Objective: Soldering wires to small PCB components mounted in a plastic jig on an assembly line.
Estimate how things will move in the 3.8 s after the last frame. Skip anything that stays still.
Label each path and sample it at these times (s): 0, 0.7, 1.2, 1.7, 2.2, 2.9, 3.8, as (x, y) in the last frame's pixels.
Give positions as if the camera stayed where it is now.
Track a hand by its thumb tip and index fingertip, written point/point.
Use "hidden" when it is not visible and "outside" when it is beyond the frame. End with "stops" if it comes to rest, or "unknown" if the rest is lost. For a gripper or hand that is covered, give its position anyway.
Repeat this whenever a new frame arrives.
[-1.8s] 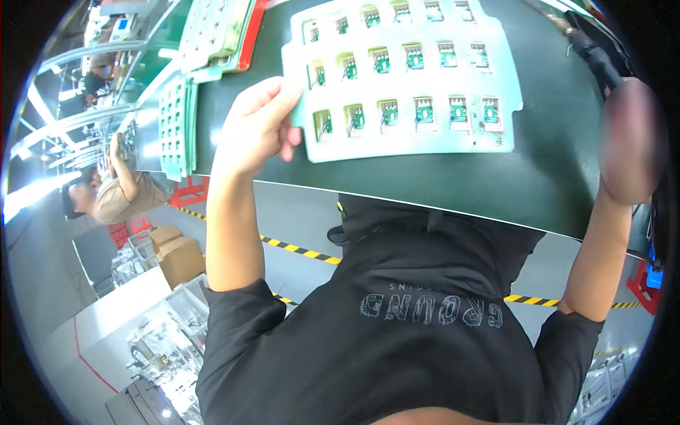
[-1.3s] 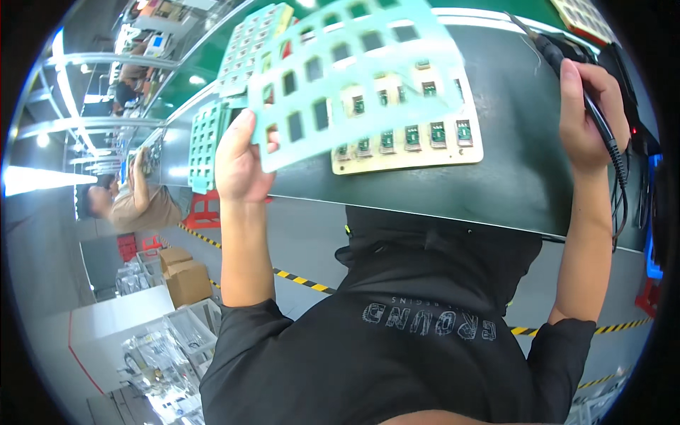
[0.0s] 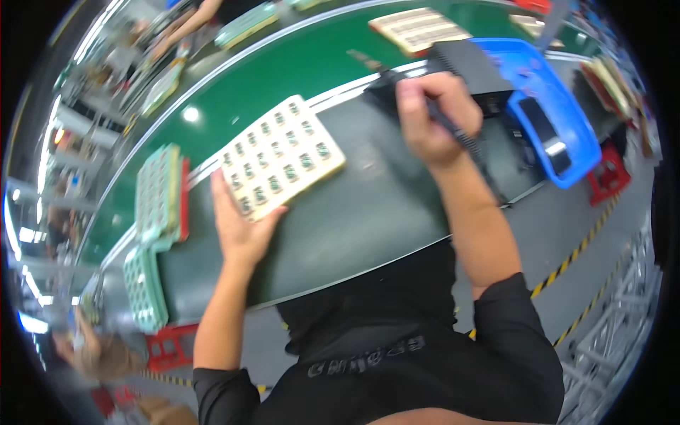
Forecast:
black soldering iron: (425, 101) (387, 256) (378, 239) (375, 241) (357, 230) (234, 209) (247, 195)
cream tray of small PCBs: (280, 157) (271, 122) stops
stack of green-covered PCB jigs with red base: (161, 197) (160, 257) (158, 236) (152, 239) (158, 242) (169, 257) (155, 279)
left hand: (282, 207)/(224, 168) (135, 225)/(118, 220) (128, 246)/(137, 252) (131, 254)/(136, 248) (131, 239)/(142, 242) (150, 215)/(161, 212) (152, 233)/(159, 238)
right hand: (410, 84)/(417, 87) (377, 242)/(385, 249) (362, 227)/(373, 234) (349, 220)/(351, 226) (347, 218)/(357, 217) (225, 201)/(235, 200) (237, 186)/(245, 185)

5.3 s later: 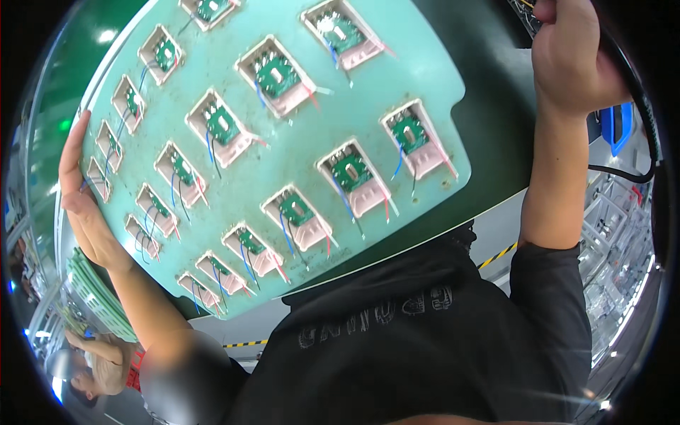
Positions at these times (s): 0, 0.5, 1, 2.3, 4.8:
stack of green-covered PCB jigs with red base: (260, 149) (265, 152) (275, 143) (217, 152) (291, 156)
left hand: (56, 199)/(86, 116) (57, 230)/(94, 110) (51, 230)/(93, 127) (96, 178)/(122, 121) (93, 143)/(119, 78)

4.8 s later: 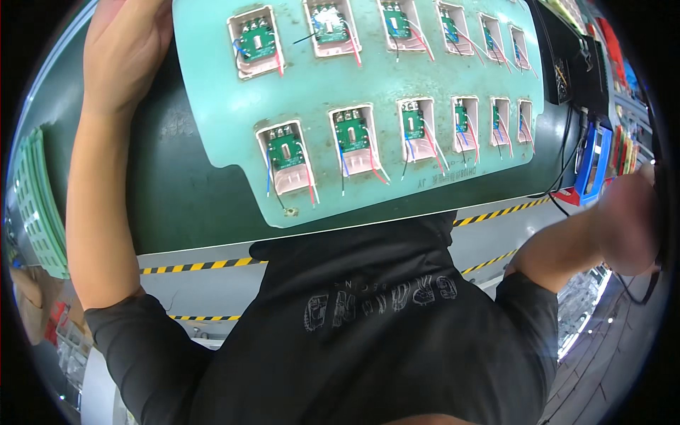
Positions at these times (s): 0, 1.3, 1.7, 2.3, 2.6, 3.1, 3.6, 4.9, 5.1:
black soldering iron: hidden (520, 225) (523, 229) (525, 219) (522, 219) (526, 230) (535, 233) (503, 225) (555, 244)
stack of green-covered PCB jigs with red base: (377, 74) hidden (365, 76) (374, 74) (368, 74) (369, 76) (374, 74) (362, 70) (360, 67)

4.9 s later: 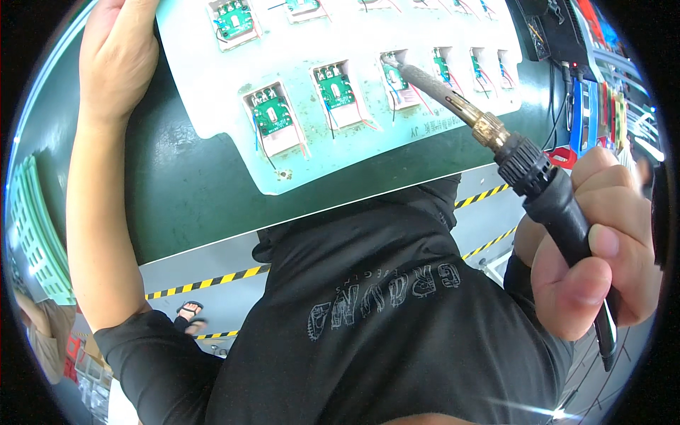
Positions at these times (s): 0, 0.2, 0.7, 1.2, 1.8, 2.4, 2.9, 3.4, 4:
black soldering iron: (526, 170) (572, 190) (592, 173) (578, 161) (585, 161) (579, 155) (577, 157) (572, 131) (563, 98)
stack of green-covered PCB jigs with red base: (348, 51) (347, 49) (336, 38) (316, 48) (321, 51) (324, 61) (325, 57) (300, 41) (275, 43)
right hand: (586, 278)/(599, 222) (612, 289)/(619, 246) (627, 231)/(622, 229) (609, 200)/(602, 200) (610, 205)/(606, 204) (624, 212)/(623, 215) (635, 204)/(628, 186) (636, 164)/(637, 166) (592, 147)/(585, 127)

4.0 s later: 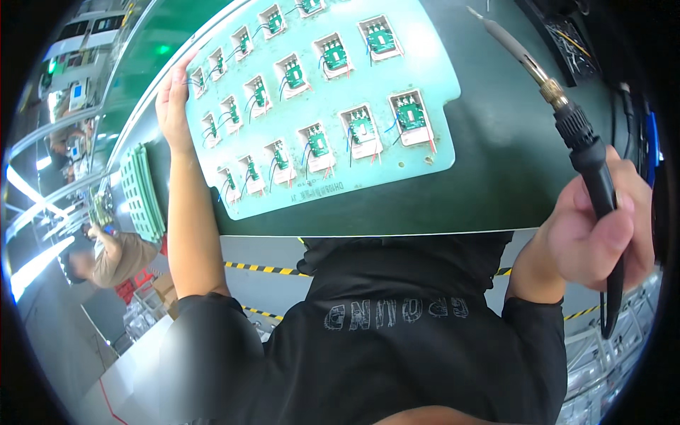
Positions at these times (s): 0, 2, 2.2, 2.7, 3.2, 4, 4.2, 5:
black soldering iron: (576, 133) (579, 92) (577, 88) (580, 80) (574, 104) (586, 165) (588, 162) (613, 98)
stack of green-covered PCB jigs with red base: (308, 98) (344, 100) (346, 97) (321, 106) (350, 82) (297, 68) (305, 64) (287, 117)
left hand: (177, 70)/(195, 49) (173, 75)/(187, 54) (192, 78)/(188, 60) (167, 67)/(187, 45) (199, 50)/(223, 34) (184, 59)/(200, 45) (189, 59)/(203, 45) (164, 79)/(172, 70)
right hand: (621, 222)/(616, 184) (621, 153)/(621, 159) (619, 146)/(623, 151) (621, 128)/(625, 138) (594, 124)/(602, 132) (586, 125)/(597, 150) (587, 127)/(594, 151) (647, 156)/(646, 167)

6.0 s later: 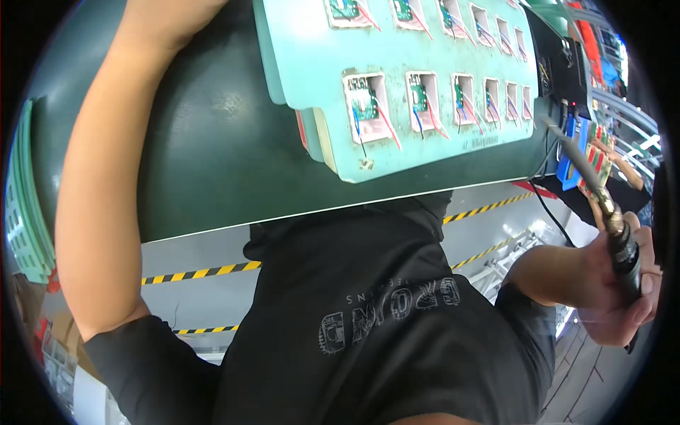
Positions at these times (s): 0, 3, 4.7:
black soldering iron: (620, 242) (537, 216) (538, 213)
stack of green-covered PCB jigs with red base: (414, 64) (389, 77) hidden
right hand: (634, 305)/(628, 301) (582, 348)/(605, 302) (591, 339)/(602, 273)

